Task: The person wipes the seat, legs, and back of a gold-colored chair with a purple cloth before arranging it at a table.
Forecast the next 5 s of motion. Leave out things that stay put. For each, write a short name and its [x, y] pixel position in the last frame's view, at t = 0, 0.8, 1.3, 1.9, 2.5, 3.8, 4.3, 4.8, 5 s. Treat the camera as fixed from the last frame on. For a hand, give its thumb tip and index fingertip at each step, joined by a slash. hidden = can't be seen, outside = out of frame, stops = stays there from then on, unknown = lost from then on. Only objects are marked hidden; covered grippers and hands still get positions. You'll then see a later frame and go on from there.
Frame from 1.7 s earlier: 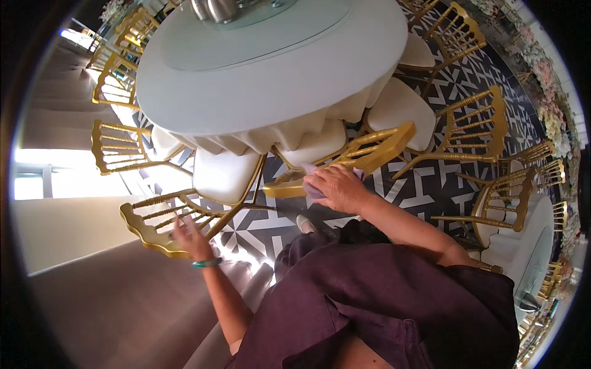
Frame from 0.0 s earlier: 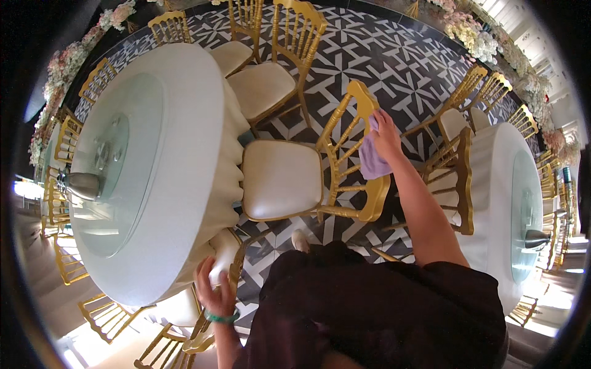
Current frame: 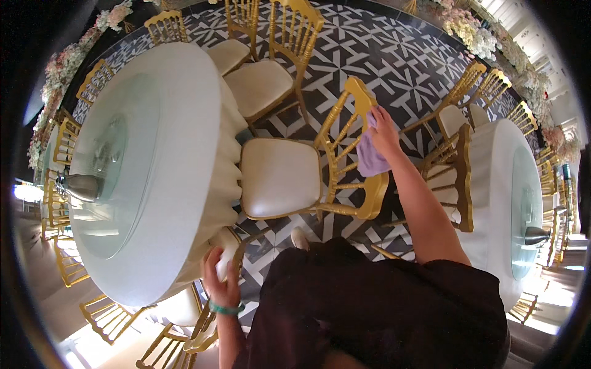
purple cloth: [370, 154] [380, 149] [358, 102] [350, 101] [356, 93] [293, 14] [280, 16] [302, 17] [317, 33]
gold chair with cream seat: [316, 173] [338, 157] [329, 157] [324, 163] [314, 159] [311, 173] stops
gold chair with cream seat: [276, 74] [276, 74] [276, 74] [276, 74] [276, 74] [275, 69] [272, 77] [275, 63] [275, 58]
left hand: [227, 264]/[217, 251] [378, 195]/[352, 173] [375, 201]/[356, 189] [368, 198]/[362, 189] [367, 119]/[348, 121] outside unknown
right hand: [371, 127]/[372, 109] [384, 142]/[379, 126] [357, 112]/[352, 97] [336, 94]/[336, 96] [351, 80]/[350, 85] [282, 6]/[280, 3] [267, 7]/[264, 2] [298, 14]/[295, 11] [317, 30]/[311, 27]

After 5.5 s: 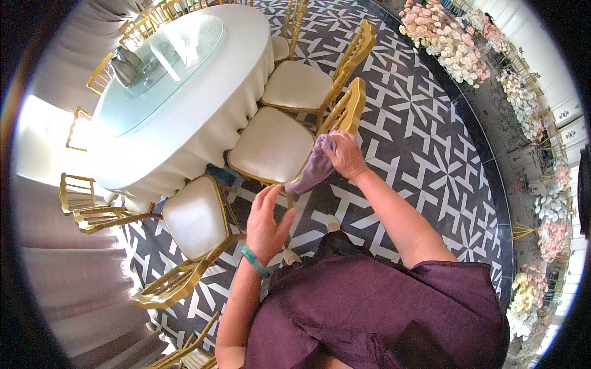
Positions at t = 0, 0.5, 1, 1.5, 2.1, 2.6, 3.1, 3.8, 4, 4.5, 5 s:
purple cloth: [316, 166] [346, 110] [356, 101] [339, 142] [342, 156] [346, 158] [349, 156] [361, 147] [363, 149] [366, 139] [364, 141]
gold chair with cream seat: [194, 244] [194, 244] [194, 244] [194, 244] [194, 244] [194, 244] [199, 249] [220, 277] [220, 274] [204, 221] [204, 221]
gold chair with cream seat: [297, 145] [301, 143] [303, 145] [301, 145] [302, 158] [302, 161] [302, 163] [303, 165] [304, 165] [308, 156] [308, 156]
left hand: [292, 212]/[278, 186] [326, 177]/[313, 166] [327, 175]/[315, 163] [324, 175]/[315, 165] [327, 195]/[321, 182] [214, 263]/[188, 254] [208, 289]/[200, 278] [256, 339]/[243, 327] [261, 343]/[244, 327] [243, 323]/[235, 314] [213, 158]/[210, 138]
right hand: [323, 149]/[327, 143] [345, 90]/[350, 81] [364, 87]/[363, 96] [348, 132]/[343, 140] [349, 142]/[344, 140] [354, 146]/[351, 144] [358, 144]/[354, 142] [363, 128]/[369, 123] [365, 130]/[373, 122] [368, 123]/[377, 113] [370, 124]/[382, 118]

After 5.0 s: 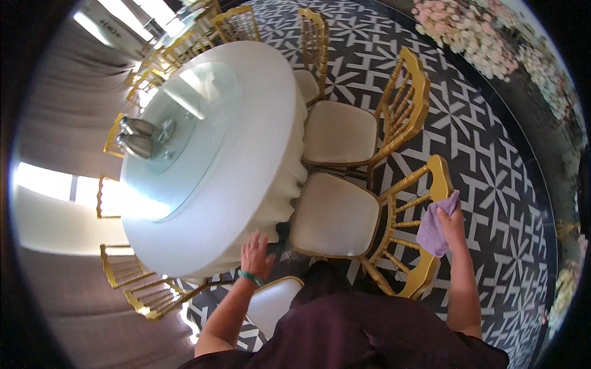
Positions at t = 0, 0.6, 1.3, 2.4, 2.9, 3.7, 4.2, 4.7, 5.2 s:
purple cloth: [435, 227] [435, 234] [448, 227] [473, 231] [469, 221] [427, 294] [423, 297] [435, 295] [447, 287]
gold chair with cream seat: [369, 224] [366, 220] [373, 221] [387, 230] [373, 241] [358, 255] [356, 253] [365, 251] [356, 256]
left hand: [273, 258]/[265, 236] [269, 201]/[267, 178] [266, 199]/[264, 179] [260, 201]/[259, 179] [259, 187]/[260, 174] [275, 186]/[271, 170] [321, 204]/[316, 190] [324, 228]/[313, 212] [310, 253]/[306, 244]
right hand: [442, 209]/[453, 195] [443, 223]/[458, 218] [455, 210]/[466, 209] [483, 214]/[494, 216] [474, 205]/[488, 207] [435, 294]/[451, 301] [434, 302]/[446, 311] [444, 304]/[457, 309] [457, 297]/[472, 299]

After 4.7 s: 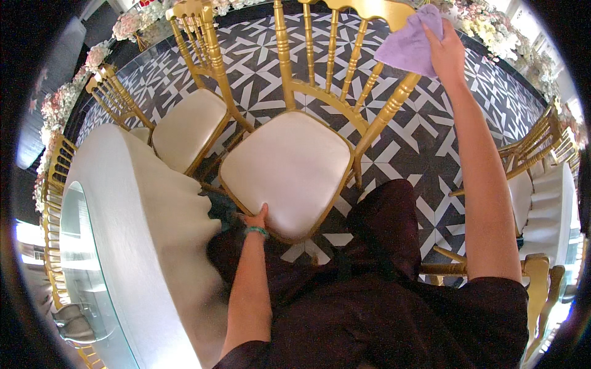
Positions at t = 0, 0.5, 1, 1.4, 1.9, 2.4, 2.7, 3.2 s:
purple cloth: [412, 44] [406, 36] [405, 57] [395, 59] [391, 64] [389, 82] [381, 97] [385, 106]
gold chair with cream seat: [312, 138] [313, 154] [317, 143] [321, 141] [330, 141] [328, 141] [324, 144] [322, 148]
left hand: [267, 204]/[244, 211] [289, 241]/[279, 242] [263, 200]/[239, 190] [272, 218]/[246, 211] [282, 200]/[261, 191] [287, 197]/[269, 187] stops
right hand: [425, 24]/[438, 19] [420, 15]/[430, 11] [416, 39]/[435, 39] [408, 42]/[415, 38] [400, 47]/[411, 44] [394, 68]/[411, 62] [386, 88]/[396, 85] [390, 100]/[394, 94]

